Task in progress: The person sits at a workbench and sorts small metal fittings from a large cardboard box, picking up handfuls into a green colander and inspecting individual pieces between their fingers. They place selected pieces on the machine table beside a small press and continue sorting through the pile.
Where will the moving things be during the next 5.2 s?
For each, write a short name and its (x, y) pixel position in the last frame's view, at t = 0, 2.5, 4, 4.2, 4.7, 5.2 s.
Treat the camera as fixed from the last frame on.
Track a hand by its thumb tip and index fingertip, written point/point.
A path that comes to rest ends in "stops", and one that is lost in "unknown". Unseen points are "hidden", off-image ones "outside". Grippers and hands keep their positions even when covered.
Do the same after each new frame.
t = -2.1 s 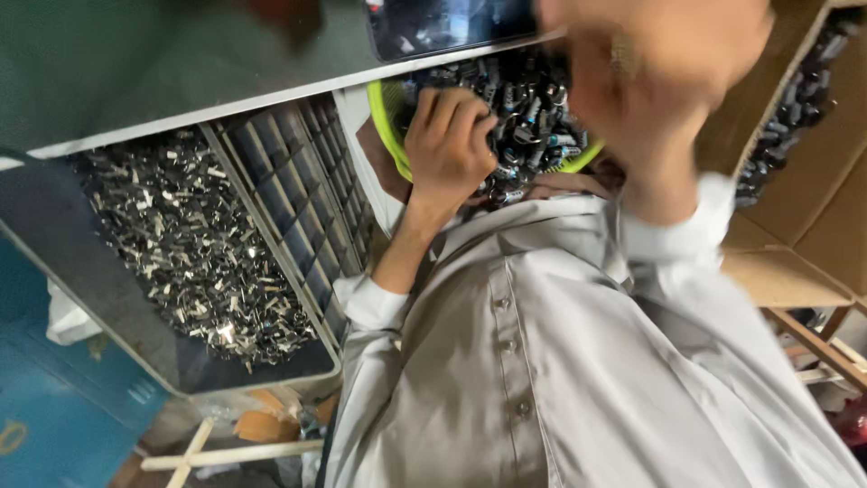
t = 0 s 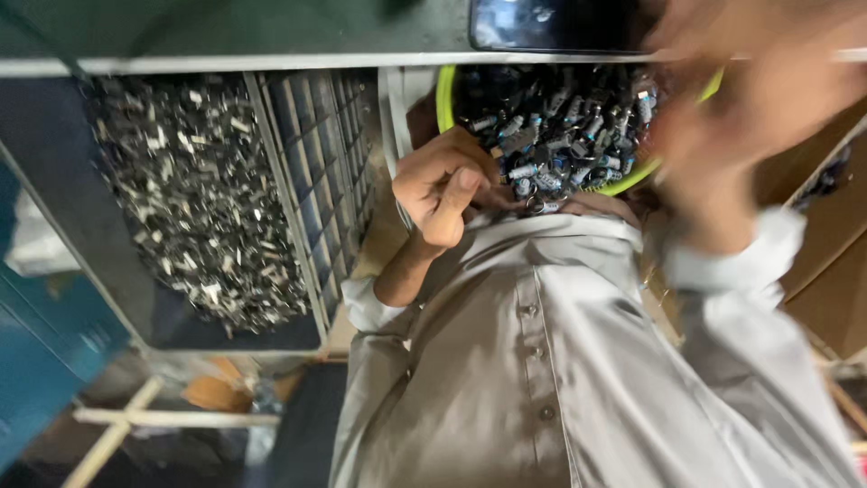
left hand: (471, 169)/(482, 177) (506, 261)/(502, 260) (487, 140)/(481, 134) (476, 127)/(472, 122) (464, 138)/(473, 153) (490, 158)/(485, 145)

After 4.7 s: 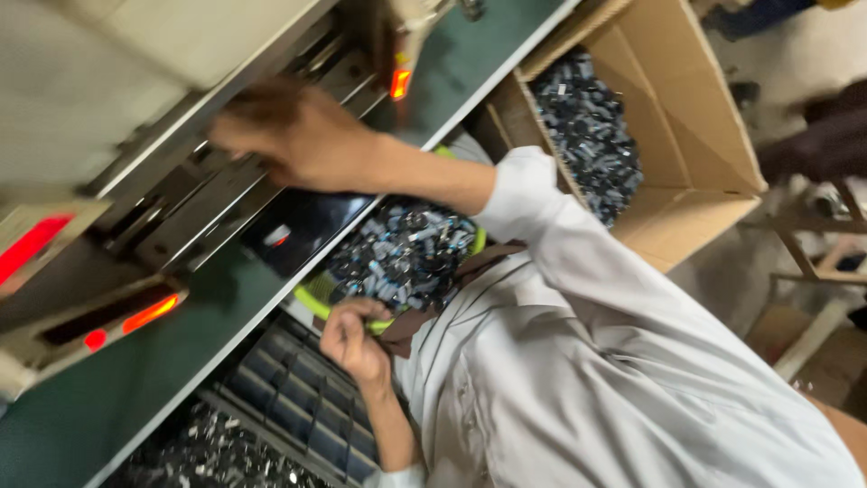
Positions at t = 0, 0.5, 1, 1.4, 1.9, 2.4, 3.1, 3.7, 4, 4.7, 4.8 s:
grey lock cylinder with blue tip: hidden (385, 297) (375, 283) (380, 240) hidden hidden hidden (249, 113) (249, 113) hidden hidden
grey lock cylinder with blue tip: hidden hidden hidden hidden hidden hidden hidden (397, 258) (402, 247) (415, 222) (412, 210)
black-headed keys on ring: hidden hidden hidden hidden hidden hidden hidden (380, 277) (375, 291) (404, 319) (378, 311)
left hand: (347, 314)/(368, 311) (365, 313)/(359, 307) (368, 298)/(358, 293) (342, 358)/(336, 345) (289, 390)/(300, 361) (399, 293)/(383, 282) (391, 280)/(381, 265) (378, 291)/(366, 277) (388, 291)/(366, 282) (393, 327)/(384, 317) (374, 308)/(371, 304)
right hand: (267, 164)/(221, 136) (388, 285)/(376, 276) (382, 276)/(382, 259) (384, 247)/(394, 224) (306, 96)/(319, 96) unknown

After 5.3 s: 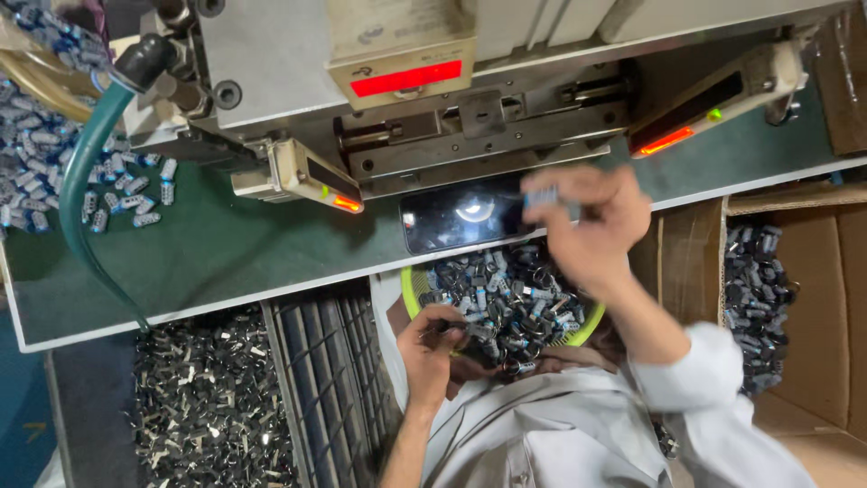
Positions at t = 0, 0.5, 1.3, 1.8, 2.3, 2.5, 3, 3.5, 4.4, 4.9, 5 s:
grey lock cylinder with blue tip: (542, 198) (494, 115) (507, 103) hidden hidden hidden hidden hidden hidden hidden hidden
grey lock cylinder with blue tip: hidden hidden (489, 304) (545, 158) (521, 137) (513, 130) (493, 113) hidden hidden hidden hidden
grey lock cylinder with blue tip: hidden hidden hidden hidden hidden hidden (507, 303) (498, 297) (492, 315) (547, 167) (517, 111)
black-headed keys on ring: hidden hidden hidden hidden hidden hidden (472, 318) (479, 315) (455, 334) (398, 316) (407, 305)
left hand: (459, 333)/(457, 323) (456, 316)/(447, 309) (474, 317)/(470, 308) (432, 337)/(431, 320) (492, 328)/(499, 310) (489, 336)/(494, 317) (466, 326)/(458, 313) (473, 314)/(477, 299) (477, 322)/(481, 298) (374, 299)/(399, 310) (415, 302)/(430, 322)
right hand: (538, 199)/(568, 193) (518, 123)/(505, 125) (492, 312)/(505, 294) (535, 152)/(566, 155) (573, 128)/(544, 115) (563, 208)/(544, 207) (498, 315)/(498, 290) (501, 305)/(507, 286) (510, 324)/(502, 312) (538, 171)/(566, 157) (535, 112)/(541, 109)

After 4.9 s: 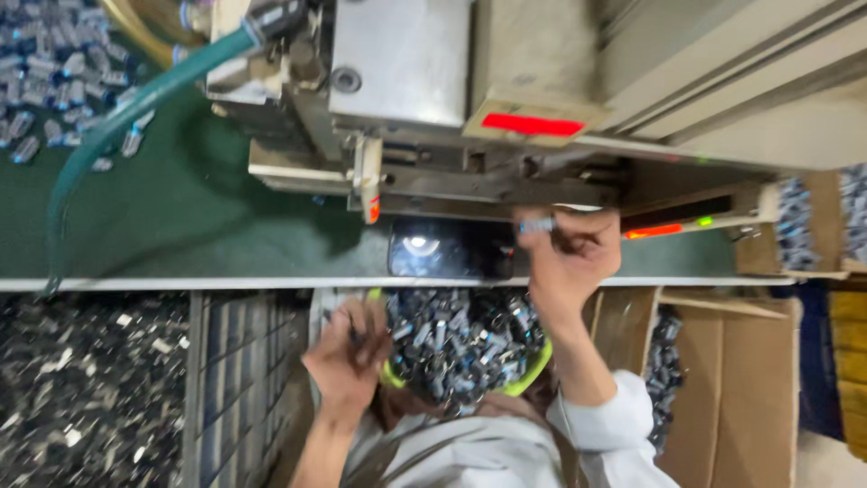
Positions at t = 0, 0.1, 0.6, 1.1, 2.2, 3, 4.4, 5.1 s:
grey lock cylinder with blue tip: (536, 225) (520, 169) hidden hidden hidden hidden hidden hidden
grey lock cylinder with blue tip: hidden hidden hidden hidden hidden hidden (520, 311) (510, 164)
left hand: (335, 313)/(357, 329) (373, 325)/(382, 347) (380, 330)/(386, 340) (361, 322)/(361, 319) (252, 378)/(237, 346) (442, 347)/(448, 314) (458, 358)/(458, 347) (398, 336)/(406, 371)
right hand: (527, 227)/(556, 221) (533, 174)/(543, 174) (529, 205)/(517, 188) (398, 345)/(391, 332) (526, 178)/(522, 172) (461, 337)/(457, 315) (505, 319)/(528, 306) (530, 161)/(522, 164)

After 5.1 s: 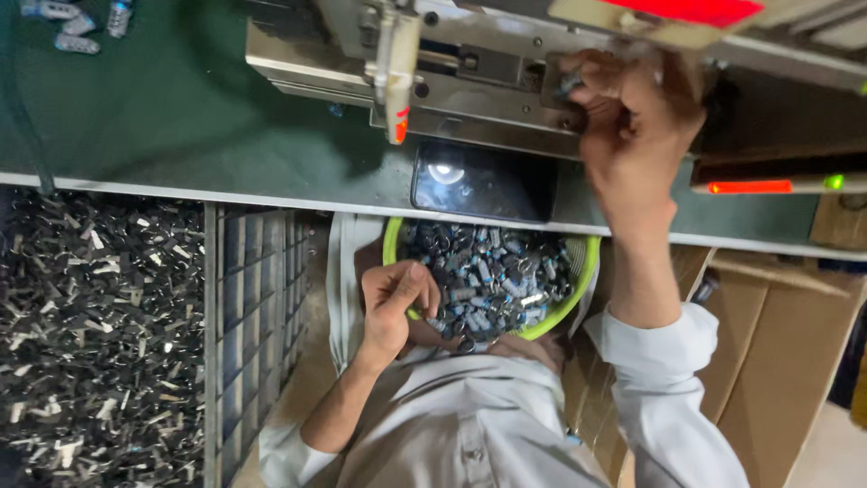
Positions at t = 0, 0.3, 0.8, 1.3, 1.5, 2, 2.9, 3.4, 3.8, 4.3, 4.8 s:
grey lock cylinder with blue tip: hidden hidden (478, 281) (585, 117) (575, 84) (551, 98) hidden hidden hidden hidden hidden
grey lock cylinder with blue tip: hidden hidden hidden hidden hidden hidden (611, 185) (560, 92) (527, 78) (484, 59) hidden
grey lock cylinder with blue tip: hidden hidden hidden hidden hidden hidden hidden hidden hidden (473, 261) (496, 181)
black-headed keys on ring: hidden hidden hidden hidden hidden hidden hidden hidden hidden (391, 291) (431, 282)
left hand: (416, 271)/(421, 306) (422, 269)/(422, 287) (460, 291)/(459, 277) (440, 297)/(437, 319) (425, 301)/(413, 328) (431, 292)/(424, 302) (435, 289)/(447, 297) (433, 296)/(430, 318) (426, 305)/(426, 280) (412, 294)/(408, 272) (389, 305)/(393, 313)
right hand: (598, 81)/(588, 84) (456, 295)/(459, 267) (476, 289)/(503, 274) (594, 140)/(598, 109) (584, 64)/(599, 74) (458, 283)/(454, 270) (614, 163)/(650, 181) (583, 128)/(585, 130) (459, 309)/(450, 289) (460, 269)/(480, 265) (469, 81)/(476, 55)

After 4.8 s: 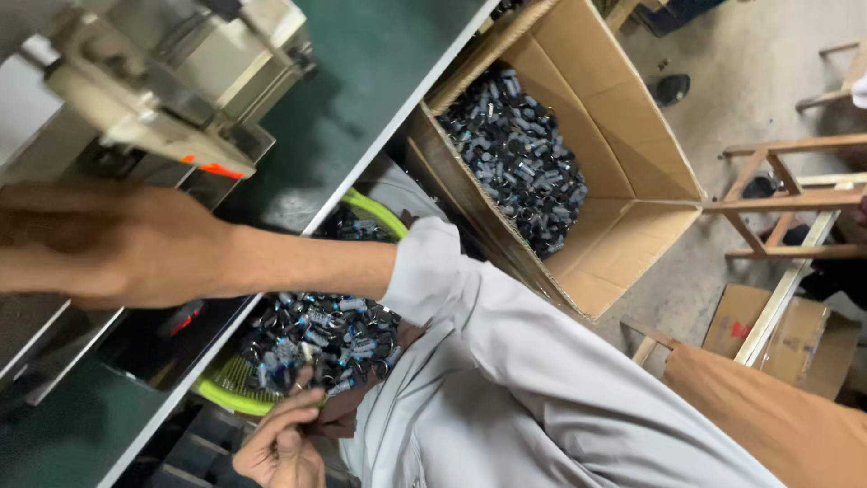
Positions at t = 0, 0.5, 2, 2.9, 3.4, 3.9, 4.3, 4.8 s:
grey lock cylinder with blue tip: (184, 305) (44, 242) hidden hidden hidden hidden hidden hidden
grey lock cylinder with blue tip: hidden hidden (243, 227) (19, 260) (19, 260) hidden hidden hidden
grey lock cylinder with blue tip: hidden hidden hidden hidden (321, 333) (328, 226) (121, 173) (127, 188)
left hand: (282, 433)/(310, 413) (256, 440)/(284, 442) (307, 410)/(307, 412) (285, 419)/(294, 416) (299, 382)/(276, 380) (287, 409)/(300, 391) (265, 416)/(310, 404) (257, 429)/(287, 419)
right hand: (68, 259)/(8, 265) (271, 372)/(235, 379) (268, 213)/(271, 184) (315, 370)/(268, 368) (324, 328)/(317, 319) (324, 233)/(327, 216) (121, 176)/(107, 196) (296, 368)/(260, 363)

